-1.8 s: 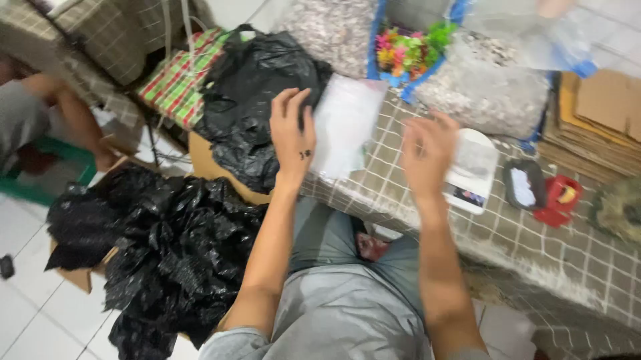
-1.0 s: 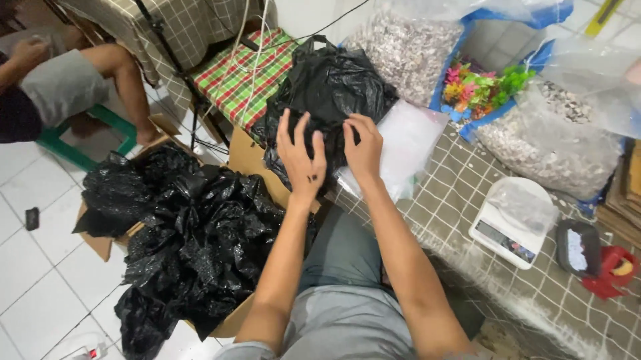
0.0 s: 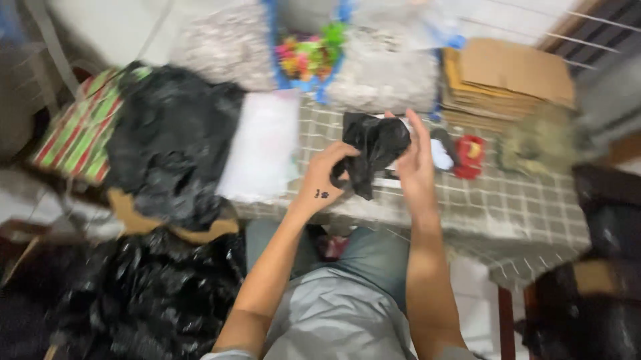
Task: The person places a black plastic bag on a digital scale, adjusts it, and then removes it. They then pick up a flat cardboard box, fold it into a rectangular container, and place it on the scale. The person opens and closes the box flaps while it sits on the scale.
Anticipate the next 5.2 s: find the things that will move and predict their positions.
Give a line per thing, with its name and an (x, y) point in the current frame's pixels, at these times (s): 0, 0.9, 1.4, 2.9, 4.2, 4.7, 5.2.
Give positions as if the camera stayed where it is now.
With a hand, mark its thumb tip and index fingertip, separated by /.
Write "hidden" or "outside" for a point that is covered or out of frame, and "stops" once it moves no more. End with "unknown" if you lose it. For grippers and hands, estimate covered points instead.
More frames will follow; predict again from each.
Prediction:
black plastic bag: (373, 147) (385, 165) (390, 179) (392, 189) (388, 183) (360, 144) (355, 151)
left hand: (356, 166)/(363, 152) (366, 156)/(377, 140) (370, 154)/(371, 148) (381, 196)/(378, 159) (359, 172)/(374, 156) (330, 160)/(328, 123) (327, 149)/(323, 130)
right hand: (400, 164)/(409, 114) (411, 162)/(411, 149) (395, 193)/(435, 150) (419, 169)/(415, 166) (413, 175)/(408, 162) (440, 145)/(447, 135) (394, 149)/(411, 142)

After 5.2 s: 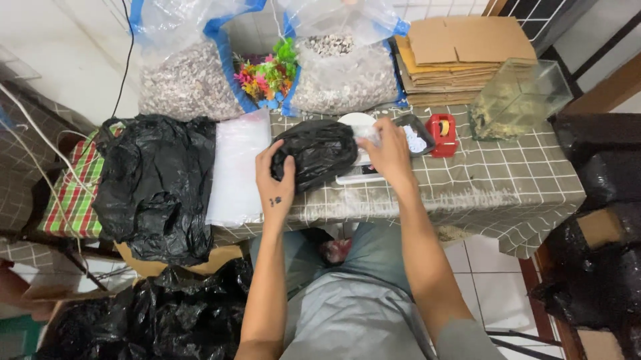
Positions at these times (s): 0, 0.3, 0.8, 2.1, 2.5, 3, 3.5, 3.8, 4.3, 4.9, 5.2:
black plastic bag: (314, 153) (315, 150) (360, 157) (376, 137) (370, 139) (383, 135) (376, 144) (372, 144) (367, 144) (366, 140) (365, 137)
left hand: (289, 156)/(281, 140) (281, 152)/(281, 138) (337, 135)/(343, 118) (355, 143)/(348, 138) (354, 142)/(348, 137) (354, 144)/(348, 134) (355, 146)/(353, 141) (352, 147)/(353, 140) (350, 146)/(352, 138) (350, 136)/(350, 129) (352, 126)/(348, 124)
right hand: (358, 143)/(373, 132) (384, 135)/(396, 128) (385, 125)/(399, 116) (422, 118)/(421, 112) (389, 132)/(395, 115) (412, 133)/(428, 110) (385, 139)/(393, 144) (394, 149)/(390, 141) (387, 144)/(389, 145) (387, 133)/(389, 132) (387, 128)/(387, 130)

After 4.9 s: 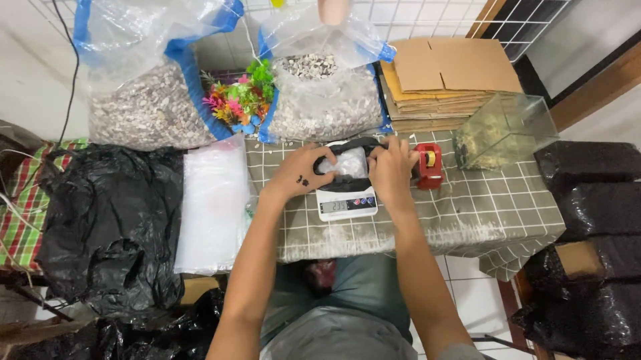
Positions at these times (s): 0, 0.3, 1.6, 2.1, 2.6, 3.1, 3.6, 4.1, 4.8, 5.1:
black plastic bag: (351, 170) (349, 168) (351, 163) (348, 142) (322, 136) (338, 131) (343, 162) (360, 165) (323, 178) (348, 137)
left hand: (334, 173)/(334, 165) (337, 166)/(332, 162) (317, 139)/(315, 117) (288, 118)/(287, 113) (281, 135)/(230, 107) (287, 131)/(294, 123) (254, 160)/(291, 125) (334, 144)/(334, 155) (246, 121)/(254, 113) (342, 183)/(344, 188)
right hand: (372, 162)/(374, 162) (372, 157)/(372, 159) (383, 164)/(396, 149) (433, 103)/(440, 98) (366, 178)/(381, 128) (382, 141)/(397, 113) (379, 151)/(386, 152) (388, 153)/(386, 143) (349, 185)/(362, 176) (373, 160)/(383, 169)

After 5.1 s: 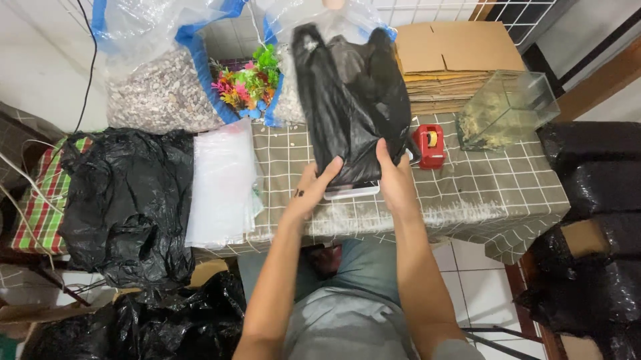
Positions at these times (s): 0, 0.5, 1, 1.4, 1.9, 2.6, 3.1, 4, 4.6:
black plastic bag: (353, 115) (335, 130) (333, 135) (330, 135) (355, 163) (345, 153) (338, 120) (371, 125) (366, 130)
left hand: (346, 158)/(349, 165) (305, 148)/(314, 154) (301, 154)/(296, 139) (334, 156)/(316, 141) (331, 177)/(321, 197) (316, 161)/(319, 173) (307, 149)/(297, 146) (307, 156)/(306, 143) (341, 172)/(339, 165)
right hand: (376, 135)/(387, 148) (388, 138)/(413, 114) (338, 158)/(333, 146) (352, 156)/(369, 130) (421, 78)/(433, 57) (399, 105)/(409, 99) (349, 156)/(353, 150) (364, 159)/(361, 159) (356, 160)/(371, 142)

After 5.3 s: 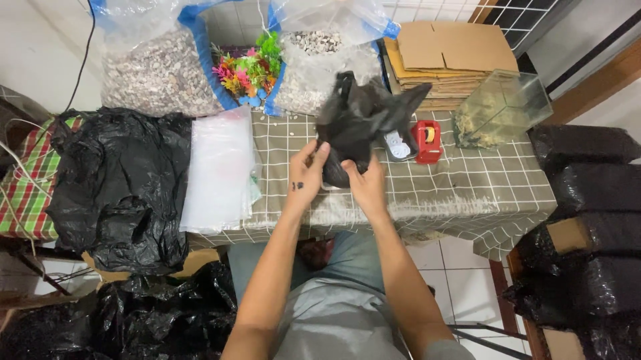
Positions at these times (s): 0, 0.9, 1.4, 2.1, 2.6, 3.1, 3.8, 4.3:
black plastic bag: (358, 127) (349, 133) (332, 153) (367, 121) (353, 126) (335, 128) (339, 137) (335, 141)
left hand: (326, 148)/(328, 149) (263, 108)/(266, 117) (354, 137)/(342, 120) (333, 144)/(329, 129) (331, 152)/(332, 148) (341, 163)/(342, 153) (351, 164)/(341, 145) (335, 152)/(333, 164)
right hand: (346, 154)/(354, 144) (361, 159)/(361, 171) (327, 179)/(332, 170) (370, 154)/(369, 173) (370, 147)/(356, 146) (358, 152)/(344, 142) (349, 161)/(359, 135) (350, 166)/(365, 146)

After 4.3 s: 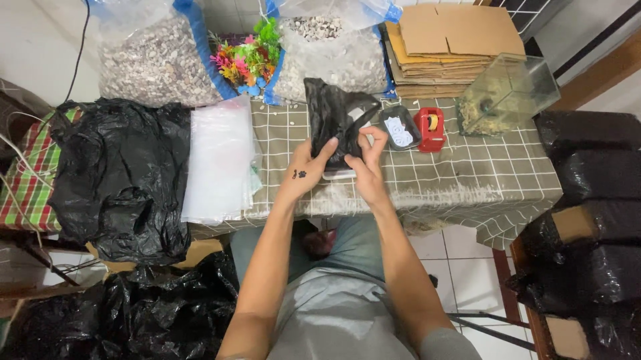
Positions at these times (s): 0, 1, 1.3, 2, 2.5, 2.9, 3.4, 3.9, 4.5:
black plastic bag: (337, 128) (325, 141) (325, 145) (340, 150) (339, 156) (334, 164) (348, 148) (352, 137) (349, 153)
left hand: (336, 139)/(334, 151) (348, 141)/(340, 119) (347, 131)/(332, 129) (344, 143)/(345, 131) (347, 142)/(335, 151) (344, 142)/(338, 155) (345, 143)/(344, 128) (316, 138)/(316, 110) (341, 130)/(342, 124)
right hand: (352, 153)/(367, 133) (345, 168)/(348, 155) (341, 159)/(350, 143) (349, 148)/(360, 147) (341, 173)/(346, 160) (341, 174)/(349, 164) (370, 146)/(367, 128) (379, 139)/(374, 130) (370, 145)/(364, 134)

